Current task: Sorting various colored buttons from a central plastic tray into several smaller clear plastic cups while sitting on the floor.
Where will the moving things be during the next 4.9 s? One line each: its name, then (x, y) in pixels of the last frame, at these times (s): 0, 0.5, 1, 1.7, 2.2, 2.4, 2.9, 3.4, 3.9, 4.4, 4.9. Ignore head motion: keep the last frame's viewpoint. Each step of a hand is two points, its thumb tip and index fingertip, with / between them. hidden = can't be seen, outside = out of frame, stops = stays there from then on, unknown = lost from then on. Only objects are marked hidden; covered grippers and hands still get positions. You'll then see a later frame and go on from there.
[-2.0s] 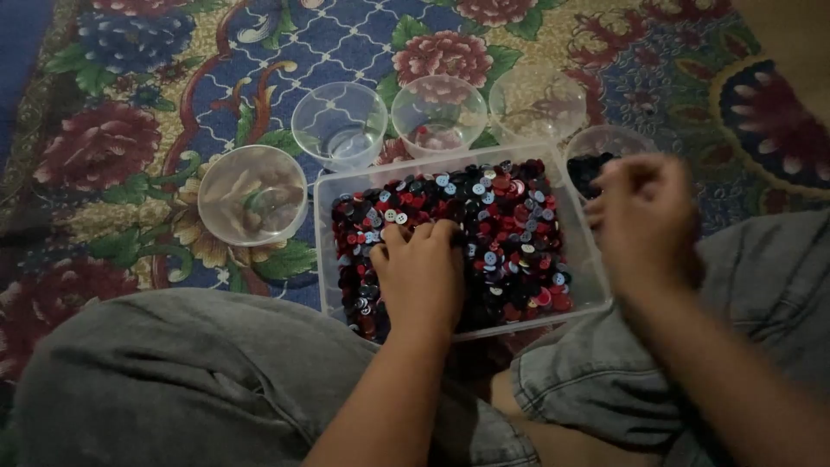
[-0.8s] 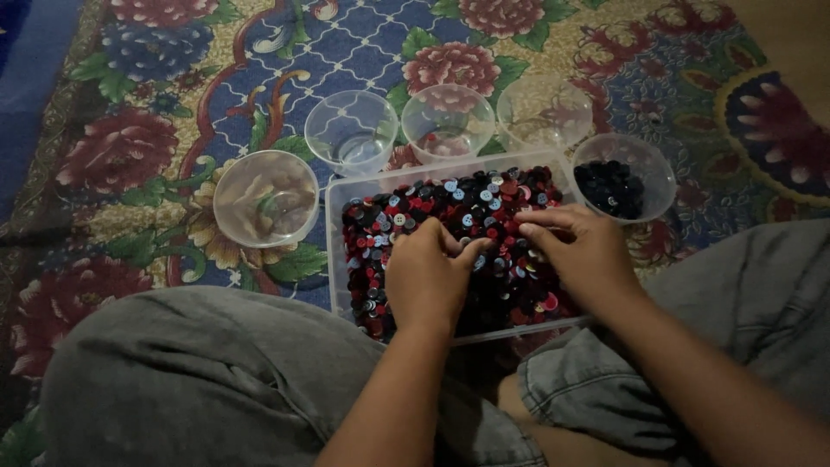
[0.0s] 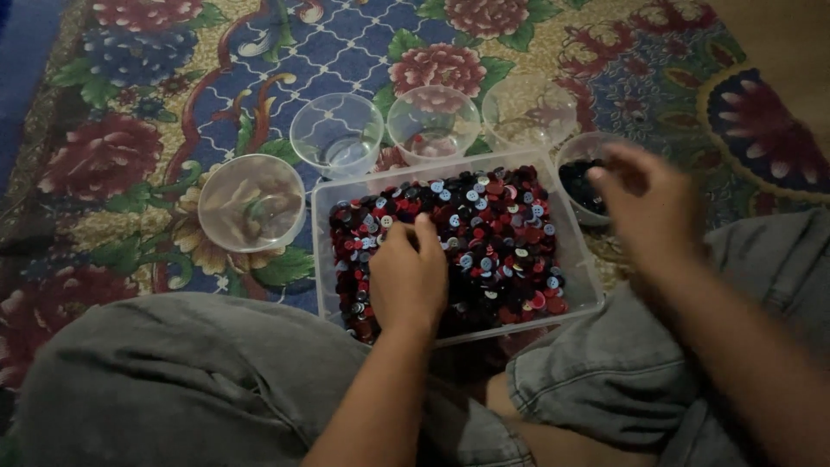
small black button: hidden (479, 240) (590, 195) hidden hidden hidden hidden hidden hidden hidden hidden
left hand: (422, 222)/(423, 247) (474, 241)/(471, 234) (439, 237)/(440, 240) (453, 234)/(448, 225) (459, 248)/(452, 225) (456, 247)/(454, 240) (438, 225)/(440, 227) (438, 228)/(439, 228) (443, 236)/(438, 234) (447, 237)/(444, 239) (570, 150)/(552, 144)
right hand: (597, 181)/(607, 152) (480, 253)/(478, 242) (607, 182)/(613, 170) (496, 212)/(496, 205) (615, 165)/(628, 150) (543, 199)/(541, 180) (510, 244)/(510, 233) (507, 241)/(504, 234) (606, 159)/(601, 162) (581, 210)/(572, 196) (536, 232)/(524, 222)

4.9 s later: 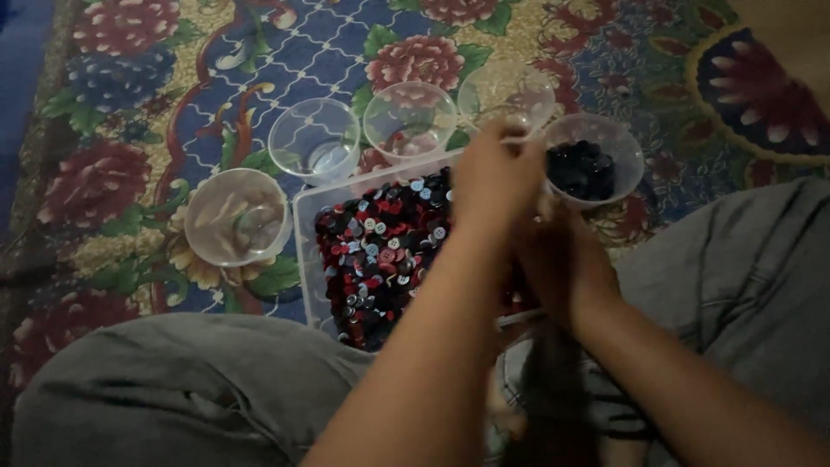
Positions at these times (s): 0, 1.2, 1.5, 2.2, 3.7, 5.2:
left hand: (535, 142)/(522, 136) (449, 236)/(448, 231) (436, 228)/(438, 224) (429, 235)/(433, 228) (487, 183)/(482, 185) (447, 258)/(445, 245)
right hand: (509, 228)/(499, 219) (470, 244)/(469, 224) (479, 248)/(478, 237) (521, 213)/(507, 205) (480, 233)/(497, 220) (497, 256)/(492, 237)

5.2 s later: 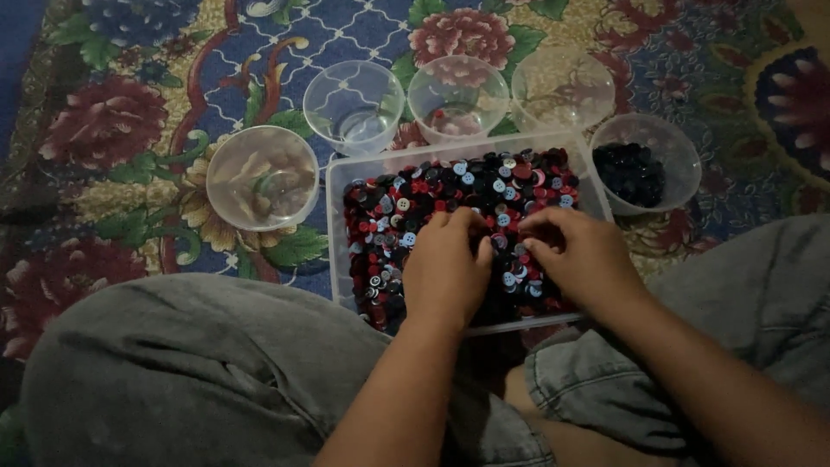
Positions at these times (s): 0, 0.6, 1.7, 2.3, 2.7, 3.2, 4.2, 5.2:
small black button: hidden (518, 239) (687, 133) hidden hidden hidden hidden hidden
small black button: hidden hidden hidden hidden hidden (521, 233) (644, 148) hidden
left hand: (485, 245)/(482, 231) (513, 249)/(510, 242) (483, 250)/(475, 233) (484, 255)/(479, 249) (486, 254)/(483, 251) (518, 247)/(514, 234) (489, 250)/(481, 238) (468, 248)/(461, 233)
right hand: (531, 247)/(527, 227) (523, 250)/(520, 217) (686, 158)/(706, 125) (518, 238)/(516, 228) (536, 229)/(529, 201) (533, 245)/(528, 202) (648, 162)/(655, 141) (526, 201)/(521, 186)

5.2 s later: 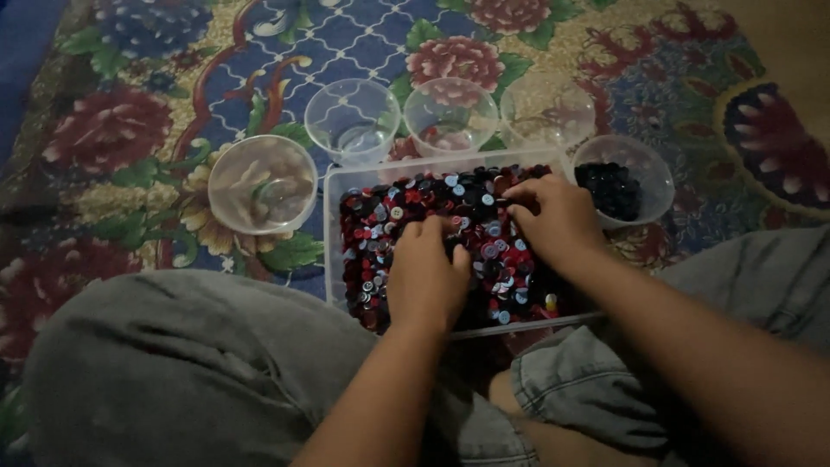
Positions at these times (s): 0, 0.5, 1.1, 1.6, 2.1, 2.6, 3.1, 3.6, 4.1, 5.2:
small black button: hidden (488, 227) (495, 226) (505, 238) (590, 172) hidden hidden hidden hidden hidden
left hand: (458, 251)/(452, 237) (494, 243)/(484, 219) (481, 228)/(485, 227) (496, 250)/(499, 243) (493, 250)/(487, 244) (424, 233)/(393, 222) (427, 226)/(377, 214) (414, 235)/(380, 220) (397, 199)/(346, 190) (477, 203)/(465, 211)
right hand: (514, 210)/(509, 196) (494, 237)/(492, 222) (504, 237)/(506, 225) (513, 246)/(503, 233) (602, 177)/(607, 162) (562, 228)/(550, 208) (471, 228)/(471, 185) (460, 296)/(440, 272) (512, 197)/(520, 175) (484, 241)/(469, 207)

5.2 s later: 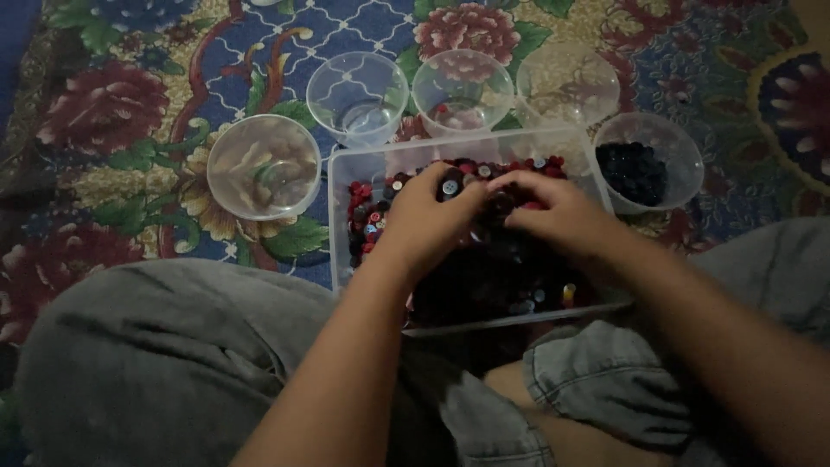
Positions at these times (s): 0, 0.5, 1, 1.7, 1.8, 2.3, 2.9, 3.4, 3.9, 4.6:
pile of mixed colored buttons: (473, 244) (473, 240) (470, 237) (481, 240) (483, 240) (473, 229) (475, 226) (479, 234) (471, 238) (471, 238)
left hand: (490, 191)/(477, 199) (415, 198)/(396, 198) (456, 182)/(424, 181) (471, 161)/(461, 186) (435, 172)/(463, 223) (480, 280)/(408, 231) (480, 259)/(457, 204) (419, 210)/(422, 195) (413, 213)/(412, 195) (430, 218)/(426, 198)
right hand: (497, 231)/(481, 194) (555, 229)/(551, 208) (509, 185)/(507, 187) (548, 165)/(509, 184) (538, 184)/(520, 200) (508, 261)/(530, 241) (477, 245)/(502, 206) (557, 203)/(549, 181) (535, 230)/(534, 197) (557, 176)/(571, 172)

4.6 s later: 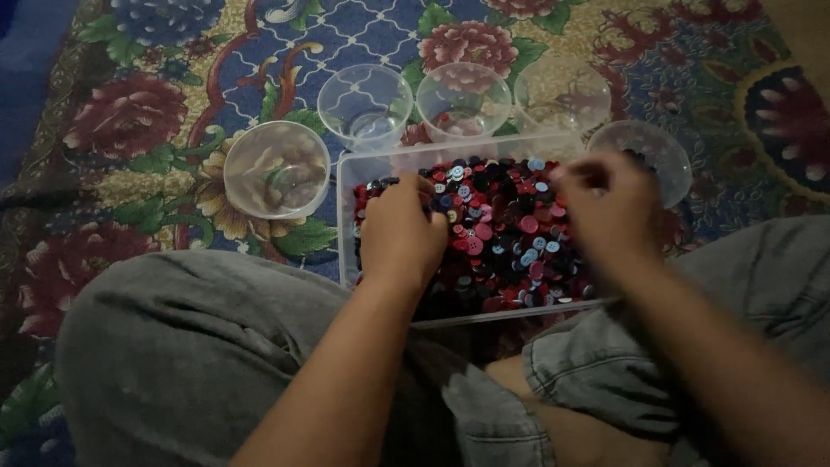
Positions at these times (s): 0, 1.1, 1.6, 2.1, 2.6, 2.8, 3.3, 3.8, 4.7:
small black button: hidden hidden hidden hidden hidden (503, 194) (630, 142) hidden hidden
left hand: (433, 218)/(430, 200) (434, 232)/(401, 207) (469, 234)/(442, 219) (486, 236)/(476, 259) (431, 214)/(400, 194) (447, 218)/(417, 197) (484, 261)/(474, 226) (471, 258)/(447, 233) (430, 220)/(404, 200)
right hand: (553, 179)/(567, 175) (517, 220)/(517, 217) (600, 160)/(598, 160) (550, 187)/(536, 179) (505, 204)/(509, 195) (511, 203)/(514, 197) (648, 143)/(640, 144) (541, 208)/(530, 201) (516, 231)/(528, 220)

